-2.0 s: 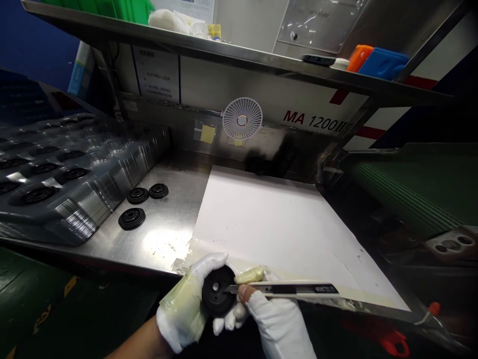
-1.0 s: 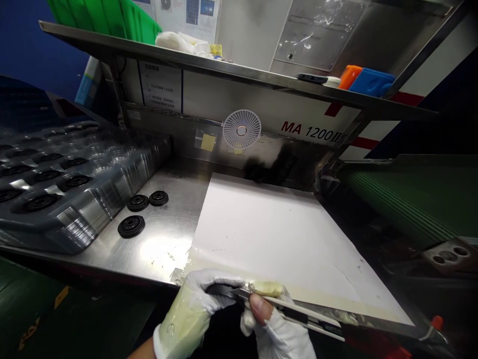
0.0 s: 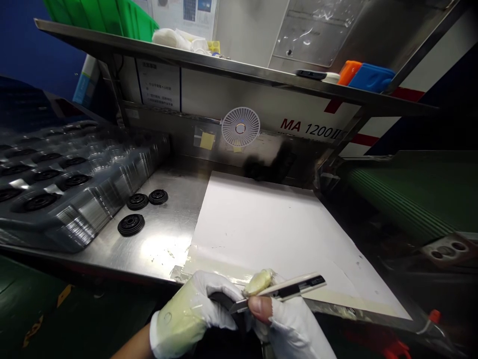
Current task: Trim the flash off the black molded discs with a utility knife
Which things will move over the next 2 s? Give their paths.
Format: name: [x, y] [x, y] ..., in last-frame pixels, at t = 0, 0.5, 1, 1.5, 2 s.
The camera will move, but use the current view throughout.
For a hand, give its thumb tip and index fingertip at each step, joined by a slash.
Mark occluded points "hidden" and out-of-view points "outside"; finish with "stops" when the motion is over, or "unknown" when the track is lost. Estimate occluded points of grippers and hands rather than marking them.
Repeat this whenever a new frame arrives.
utility knife: [279, 292] [289, 289] [299, 302] [290, 296] [287, 297]
black molded disc: [226, 305] [232, 323] [230, 320] [229, 325] [226, 313]
left hand: [243, 341]/[251, 310] [244, 353]/[256, 335] [242, 352]/[251, 332] [239, 352]/[248, 341] [241, 337]/[251, 330]
right hand: [254, 299]/[247, 300] [258, 300]/[263, 301] [266, 325]/[269, 316] [257, 307]/[257, 301] [262, 298]/[264, 314]

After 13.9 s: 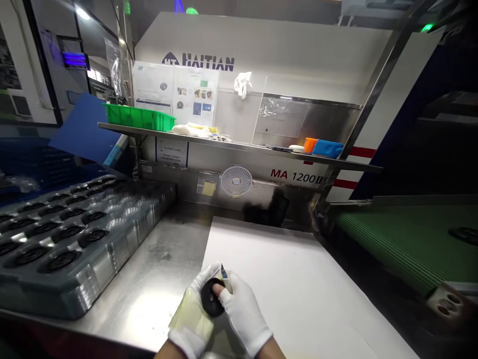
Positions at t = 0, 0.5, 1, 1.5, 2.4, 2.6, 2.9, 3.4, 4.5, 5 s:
utility knife: [227, 282] [233, 314] [231, 310] [228, 315] [204, 299] [205, 304] [196, 314] [213, 306] [217, 303] [216, 304]
black molded disc: [214, 297] [209, 298] [211, 303] [217, 294] [193, 291] [196, 294] [193, 295] [209, 285] [212, 284] [213, 286]
left hand: [214, 273]/[213, 264] [211, 270]/[211, 266] [216, 274]/[215, 270] [222, 269]/[222, 264] [193, 267]/[202, 258] [195, 265]/[198, 263] [187, 272]/[192, 261] [210, 262]/[209, 257] [213, 262]/[215, 254] [215, 262]/[216, 256]
right hand: [218, 283]/[218, 281] [222, 317]/[219, 322] [230, 308]/[229, 324] [230, 314]/[226, 330] [207, 302]/[201, 311] [208, 308]/[205, 324] [201, 318]/[197, 333] [220, 309]/[215, 323] stops

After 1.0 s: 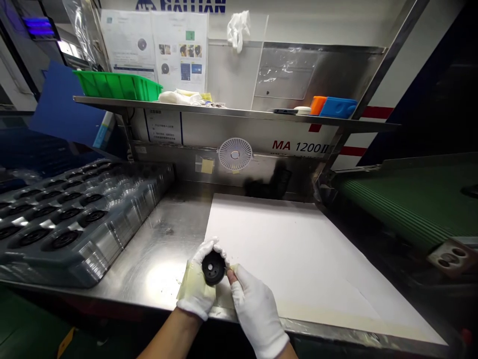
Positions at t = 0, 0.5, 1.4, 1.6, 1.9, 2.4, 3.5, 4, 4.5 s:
utility knife: [232, 273] [229, 277] [206, 265] [207, 270] [199, 278] [214, 270] [219, 268] [218, 269] [217, 274]
black molded disc: [214, 268] [219, 260] [195, 259] [198, 262] [196, 262] [210, 254] stops
left hand: [216, 243]/[215, 239] [221, 238]/[221, 234] [192, 238]/[201, 229] [194, 236]/[198, 234] [187, 242]/[191, 233] [209, 232]/[208, 228] [212, 232]/[215, 225] [214, 232]/[215, 227] [214, 231]/[215, 231]
right hand: [231, 271]/[232, 285] [232, 277]/[228, 290] [208, 267]/[204, 275] [210, 272]/[208, 286] [203, 281]/[201, 293] [222, 273]/[217, 284] [224, 270]/[220, 279] [224, 273]/[220, 282] [223, 276]/[218, 286]

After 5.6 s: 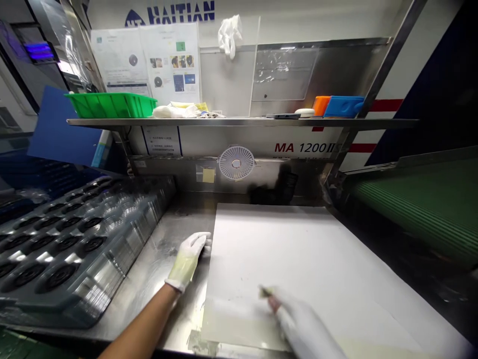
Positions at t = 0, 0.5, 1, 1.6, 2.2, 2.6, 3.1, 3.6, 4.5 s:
utility knife: [267, 293] [293, 258] [277, 273] [238, 311] [274, 269] [226, 294] [218, 313] [270, 284] outside
black molded disc: hidden [184, 233] [184, 233] [184, 233] [189, 247] [194, 260] [205, 268] [182, 252] [160, 238]
black molded disc: hidden hidden hidden [216, 332] [263, 308] [263, 308] [263, 308] [263, 308] outside
left hand: [204, 237]/[209, 234] [245, 200]/[242, 196] [276, 199]/[272, 191] [220, 303]/[234, 317] [192, 218]/[193, 218] [177, 267]/[184, 248] [183, 276]/[196, 257] [189, 263]/[187, 244] [213, 341]/[217, 319]
right hand: [273, 307]/[263, 308] [298, 262]/[295, 257] unknown

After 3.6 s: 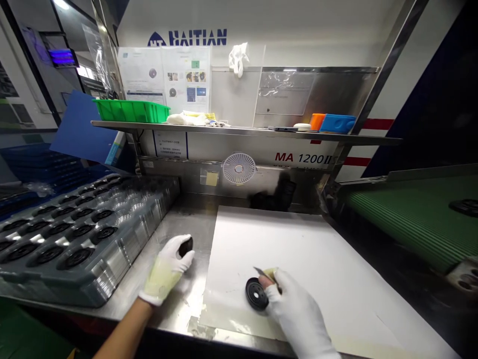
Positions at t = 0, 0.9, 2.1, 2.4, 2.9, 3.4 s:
utility knife: [266, 276] [277, 337] [229, 291] [227, 283] [219, 292] [187, 279]
black molded disc: [185, 246] [165, 233] stops
black molded disc: [257, 294] [213, 348] [220, 278] [214, 280] [209, 278] [183, 264]
left hand: [193, 253]/[192, 237] [215, 314]/[218, 298] [220, 258]/[223, 249] [212, 255]/[215, 251] [207, 258]/[211, 247] [178, 245]/[181, 238]
right hand: [261, 276]/[263, 285] [274, 349]/[268, 352] [235, 296]/[231, 305] [231, 287]/[229, 297] [223, 293]/[220, 304] [189, 281]/[189, 295]

